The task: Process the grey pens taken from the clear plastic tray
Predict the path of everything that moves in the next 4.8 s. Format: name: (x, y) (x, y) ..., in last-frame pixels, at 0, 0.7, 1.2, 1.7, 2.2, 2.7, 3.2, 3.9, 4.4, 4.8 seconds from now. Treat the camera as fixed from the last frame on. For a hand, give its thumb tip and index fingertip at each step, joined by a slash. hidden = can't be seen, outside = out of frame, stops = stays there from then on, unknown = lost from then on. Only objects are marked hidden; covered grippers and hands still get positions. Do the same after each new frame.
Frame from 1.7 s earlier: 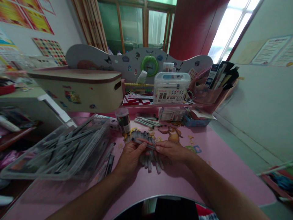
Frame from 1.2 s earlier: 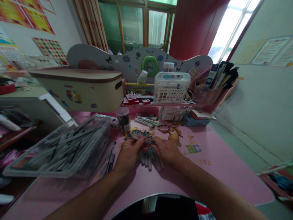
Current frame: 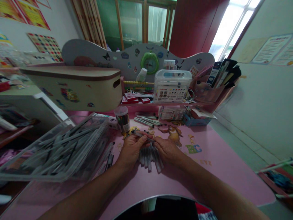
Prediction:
grey pen: (145, 137) (146, 137) (140, 151) (142, 139) (142, 138) (142, 139) (142, 138) (140, 137) (138, 137) (125, 137)
left hand: (150, 136)/(148, 136) (150, 135)/(148, 136) (150, 140)/(150, 136) (149, 143)/(149, 136) (144, 135)/(146, 136) (143, 135)/(145, 137) (144, 134)/(145, 137) (140, 133)/(142, 135) (135, 130)/(139, 134) (129, 129)/(129, 129)
right hand: (153, 143)/(149, 145) (152, 143)/(150, 147) (159, 131)/(161, 140) (158, 133)/(164, 141) (157, 136)/(160, 141) (156, 137)/(160, 142) (156, 138)/(160, 143) (161, 143)/(163, 138) (156, 140)/(161, 143) (164, 129)/(167, 134)

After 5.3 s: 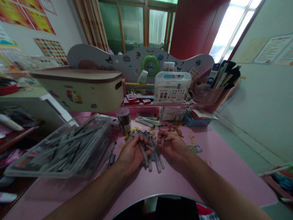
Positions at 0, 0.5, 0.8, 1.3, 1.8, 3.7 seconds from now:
grey pen: (143, 153) (146, 160) (146, 160) (112, 138) (66, 105) hidden
grey pen: hidden hidden hidden (157, 153) (157, 153) (153, 143)
left hand: (140, 135)/(141, 139) (150, 146)/(154, 143) (150, 145)/(154, 142) (125, 138)/(126, 137) (78, 111)/(80, 112) (154, 142)/(151, 133)
right hand: (165, 141)/(162, 133) (163, 133)/(156, 135) (167, 134)/(152, 135) (161, 132)/(159, 132) (159, 135)/(158, 133) (154, 147)/(156, 146)

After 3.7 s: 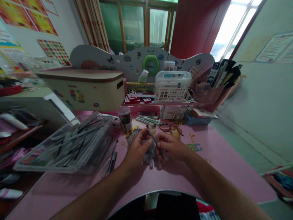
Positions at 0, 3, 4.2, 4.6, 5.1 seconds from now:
grey pen: (154, 141) (147, 137) (141, 137) stops
left hand: (154, 139)/(151, 132) (147, 132)/(147, 134) (148, 135)/(149, 134) (147, 134)/(148, 135) (147, 133)/(148, 135)
right hand: (155, 144)/(156, 144) (150, 150)/(149, 145) (158, 134)/(162, 138) (157, 135)/(161, 142) (156, 138)/(159, 139)

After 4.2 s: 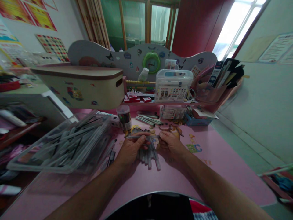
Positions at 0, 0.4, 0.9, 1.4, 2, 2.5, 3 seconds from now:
grey pen: (141, 137) (140, 137) (140, 137) (139, 137) (136, 134) (118, 129) (141, 151)
left hand: (147, 135)/(148, 134) (146, 134)/(147, 134) (146, 133)/(147, 135) (146, 133)/(147, 135) (140, 131)/(143, 134) (121, 123)/(124, 124) (140, 133)/(144, 138)
right hand: (157, 134)/(162, 139) (156, 136)/(160, 142) (155, 138)/(158, 139) (157, 137)/(157, 137) (162, 143)/(160, 136) (165, 129)/(170, 134) (158, 141)/(157, 136)

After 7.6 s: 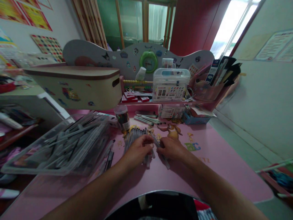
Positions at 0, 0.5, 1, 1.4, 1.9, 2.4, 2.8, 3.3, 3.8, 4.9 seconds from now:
grey pen: (156, 143) (152, 141) (145, 140) (143, 140) (144, 143) (144, 141) (143, 141) (140, 139) (135, 158) (141, 136)
left hand: (156, 145)/(154, 142) (152, 142)/(148, 134) (149, 139)/(148, 138) (146, 137)/(143, 136) (146, 138)/(144, 138) (145, 138)/(144, 138) (147, 140)/(147, 141) (139, 130)/(137, 131) (150, 144)/(147, 145) (141, 131)/(142, 133)
right hand: (159, 149)/(161, 148) (156, 142)/(158, 144) (150, 147)/(152, 154) (146, 145)/(152, 154) (151, 148)/(154, 157) (150, 145)/(151, 152) (150, 148)/(152, 157) (149, 145)/(149, 148) (153, 136)/(157, 147) (155, 136)/(158, 138)

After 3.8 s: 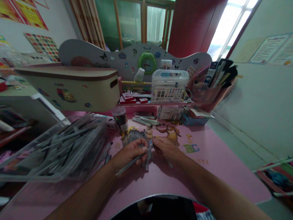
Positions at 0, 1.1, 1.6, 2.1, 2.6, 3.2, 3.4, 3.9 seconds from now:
grey pen: (134, 161) (139, 138) (139, 138) (139, 138) (136, 136) (117, 136) (134, 141) (140, 156)
left hand: (149, 147)/(146, 147) (139, 134)/(141, 135) (140, 134)/(141, 136) (140, 134)/(140, 135) (135, 132)/(136, 135) (118, 128)/(119, 128) (143, 136)/(141, 135) (144, 143)/(147, 140)
right hand: (152, 138)/(156, 149) (153, 138)/(157, 140) (156, 135)/(156, 137) (156, 134)/(155, 140) (160, 140)/(159, 136) (161, 130)/(166, 135) (153, 136)/(158, 142) (158, 136)/(156, 133)

